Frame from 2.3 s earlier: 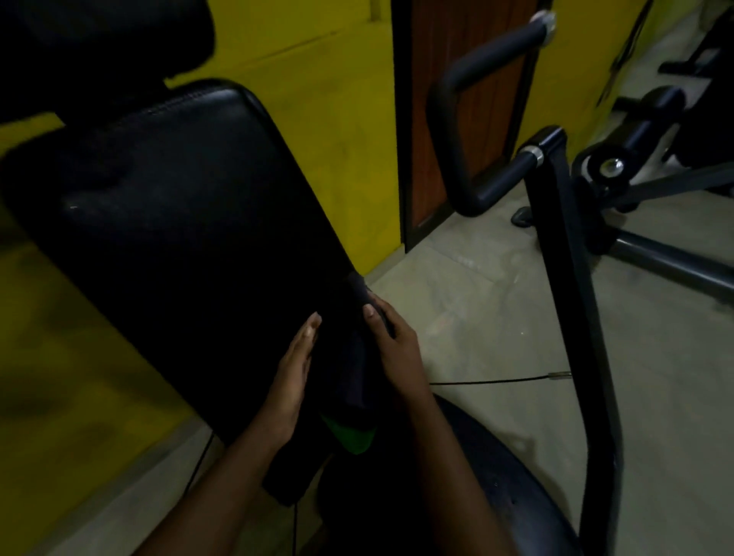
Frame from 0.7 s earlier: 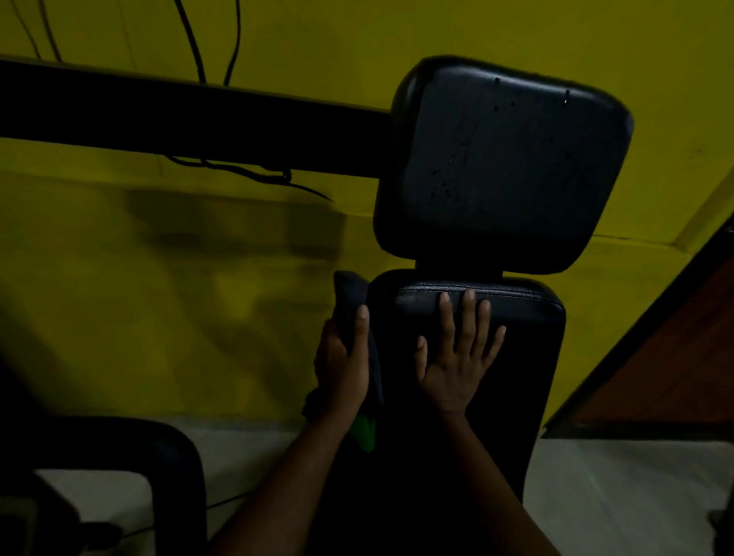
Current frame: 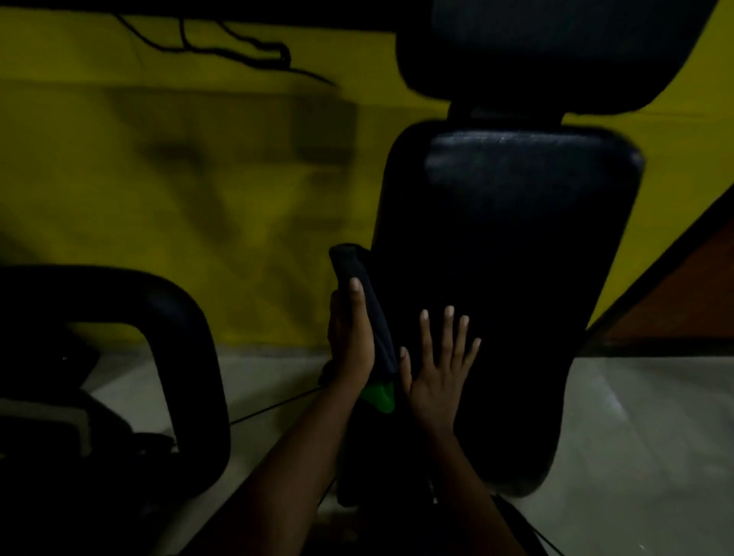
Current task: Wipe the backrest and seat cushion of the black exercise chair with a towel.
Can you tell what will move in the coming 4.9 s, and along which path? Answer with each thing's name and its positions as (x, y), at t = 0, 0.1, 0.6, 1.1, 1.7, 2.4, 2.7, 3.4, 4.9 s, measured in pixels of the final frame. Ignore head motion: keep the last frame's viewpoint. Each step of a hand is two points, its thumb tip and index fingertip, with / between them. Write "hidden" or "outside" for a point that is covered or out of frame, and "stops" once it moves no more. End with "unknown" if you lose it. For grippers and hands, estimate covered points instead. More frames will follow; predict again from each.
dark grey and green towel: (369, 324) (361, 370) (359, 371) (342, 463) (337, 486) (363, 496) (439, 400) (468, 433) (458, 218)
left hand: (351, 284)/(353, 281) (342, 325)/(345, 317) (345, 334)/(353, 326) (337, 410)/(347, 408) (326, 431)/(333, 437) (339, 429)/(346, 407) (379, 375)/(362, 353) (400, 396)/(368, 348) (413, 188)/(427, 186)
right hand: (405, 342)/(429, 307) (406, 340)/(430, 308) (407, 346)/(432, 315) (387, 414)/(400, 385) (388, 414)/(400, 386) (391, 472)/(433, 449) (424, 391)/(475, 397) (461, 400)/(495, 408) (409, 229)/(428, 164)

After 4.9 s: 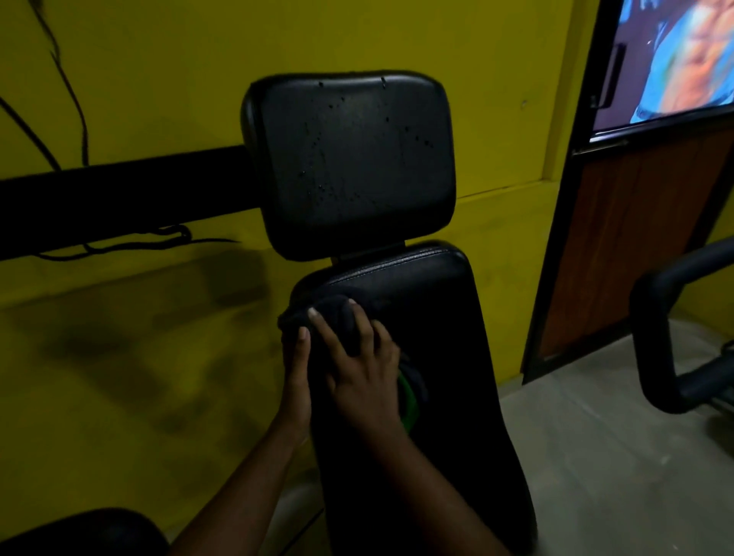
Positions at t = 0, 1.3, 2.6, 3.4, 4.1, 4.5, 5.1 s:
dark grey and green towel: (356, 338) (334, 229) (408, 116) (431, 154) (369, 210) (371, 217) (352, 184)
left hand: (312, 331)/(327, 315) (234, 135)/(270, 144) (260, 93)/(281, 110) (286, 133)/(268, 107) (283, 128)/(262, 113) (280, 136)/(278, 134) (255, 136)/(289, 134)
right hand: (322, 359)/(318, 308) (358, 174)/(383, 168) (343, 48)/(358, 51) (427, 84)/(448, 60) (374, 184)/(425, 188) (387, 193)/(430, 187) (310, 140)/(332, 95)

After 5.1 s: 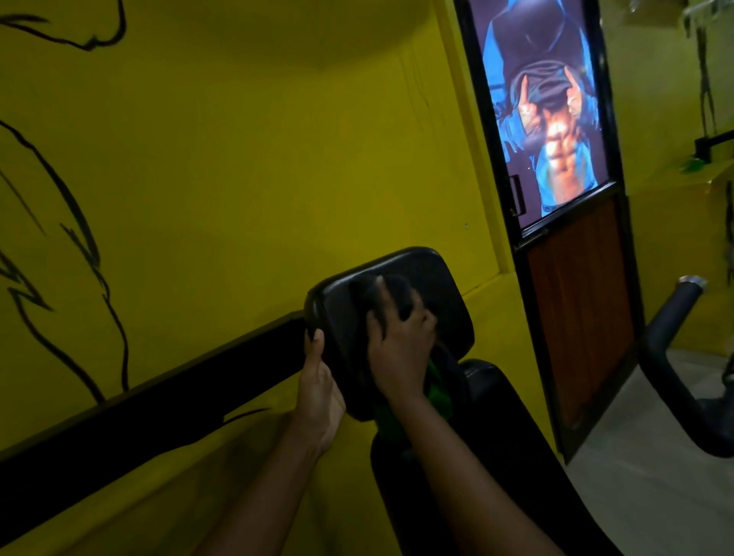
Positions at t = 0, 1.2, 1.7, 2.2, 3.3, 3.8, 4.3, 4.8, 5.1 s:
dark grey and green towel: (407, 344) (400, 327) (419, 371) (479, 515) outside outside outside outside outside
left hand: (327, 331)/(345, 318) (334, 328)/(332, 324) (338, 353)/(319, 345) (336, 487)/(323, 460) outside outside outside outside outside
right hand: (366, 320)/(373, 284) (382, 290)/(380, 263) (422, 343)/(432, 315) (478, 443)/(473, 392) outside outside outside outside outside

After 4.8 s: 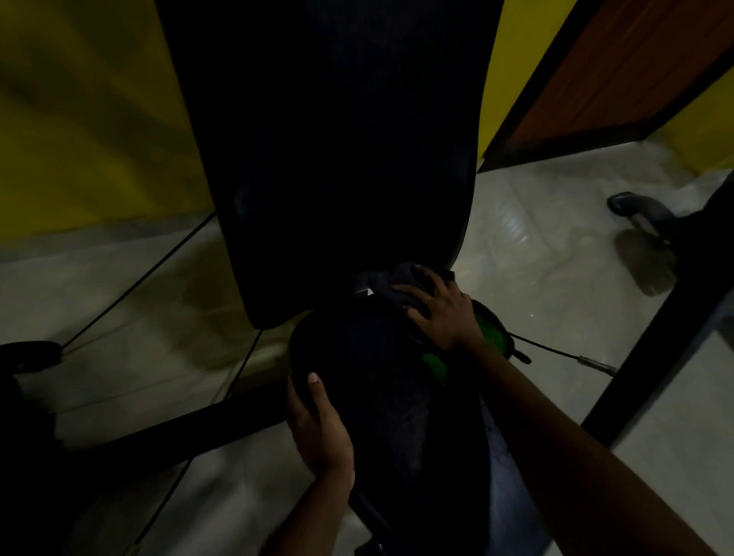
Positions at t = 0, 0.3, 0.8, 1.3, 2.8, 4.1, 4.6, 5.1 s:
dark grey and green towel: (442, 315) (450, 411) (466, 467) (510, 441) (513, 408) (465, 524) (393, 442) (329, 370)
left hand: (312, 374)/(293, 372) (309, 372)/(293, 371) (343, 423)/(311, 413) (439, 397)/(421, 351) (430, 386)/(419, 347) (339, 496)/(325, 471) unknown
right hand: (405, 307)/(399, 281) (386, 390)/(393, 347) (422, 473)/(424, 420) (500, 413)/(496, 374) (500, 385)/(513, 352) outside/(382, 531) unknown

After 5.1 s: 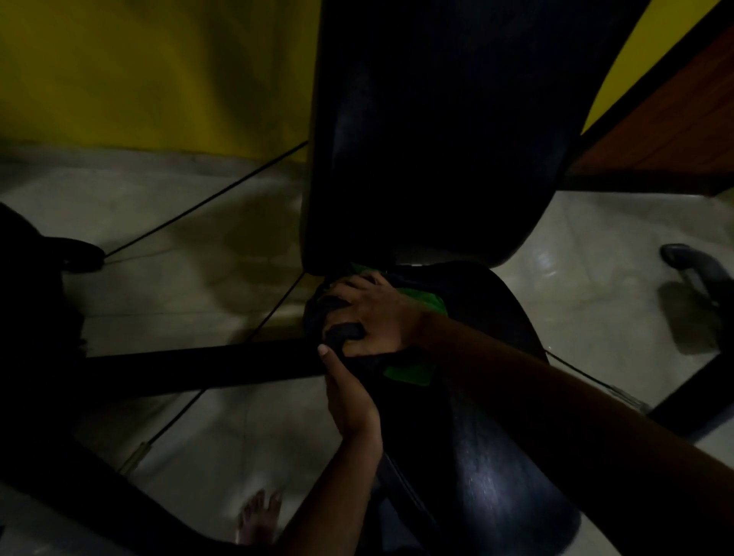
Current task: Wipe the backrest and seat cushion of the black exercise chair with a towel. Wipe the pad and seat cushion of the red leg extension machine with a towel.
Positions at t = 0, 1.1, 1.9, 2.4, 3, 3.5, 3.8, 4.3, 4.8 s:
dark grey and green towel: (376, 321) (454, 334) outside hidden hidden hidden hidden hidden hidden
left hand: (324, 343)/(341, 359) (336, 325)/(337, 343) outside/(220, 500) unknown
right hand: (341, 348)/(323, 323) (416, 329)/(410, 294) outside/(314, 502) unknown

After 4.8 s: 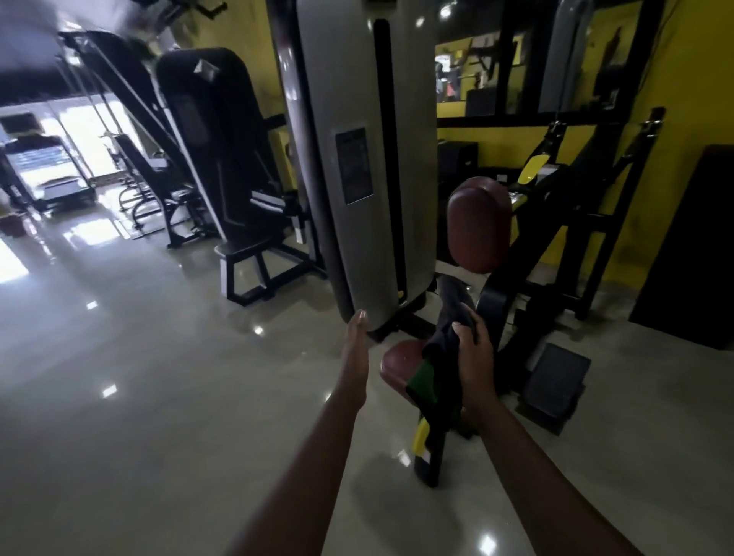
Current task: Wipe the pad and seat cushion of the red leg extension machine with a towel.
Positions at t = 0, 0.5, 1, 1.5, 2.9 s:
dark grey and green towel: (442, 353) (433, 284) (442, 249) (444, 235) (455, 210)
left hand: (364, 316)/(364, 310) (391, 231)/(397, 231) (444, 191)/(451, 187) (450, 185)/(475, 185) (433, 196)/(478, 191)
right hand: (452, 325)/(455, 307) (445, 258)/(459, 251) (452, 239)/(476, 241) (453, 233)/(467, 229) (453, 205)/(469, 205)

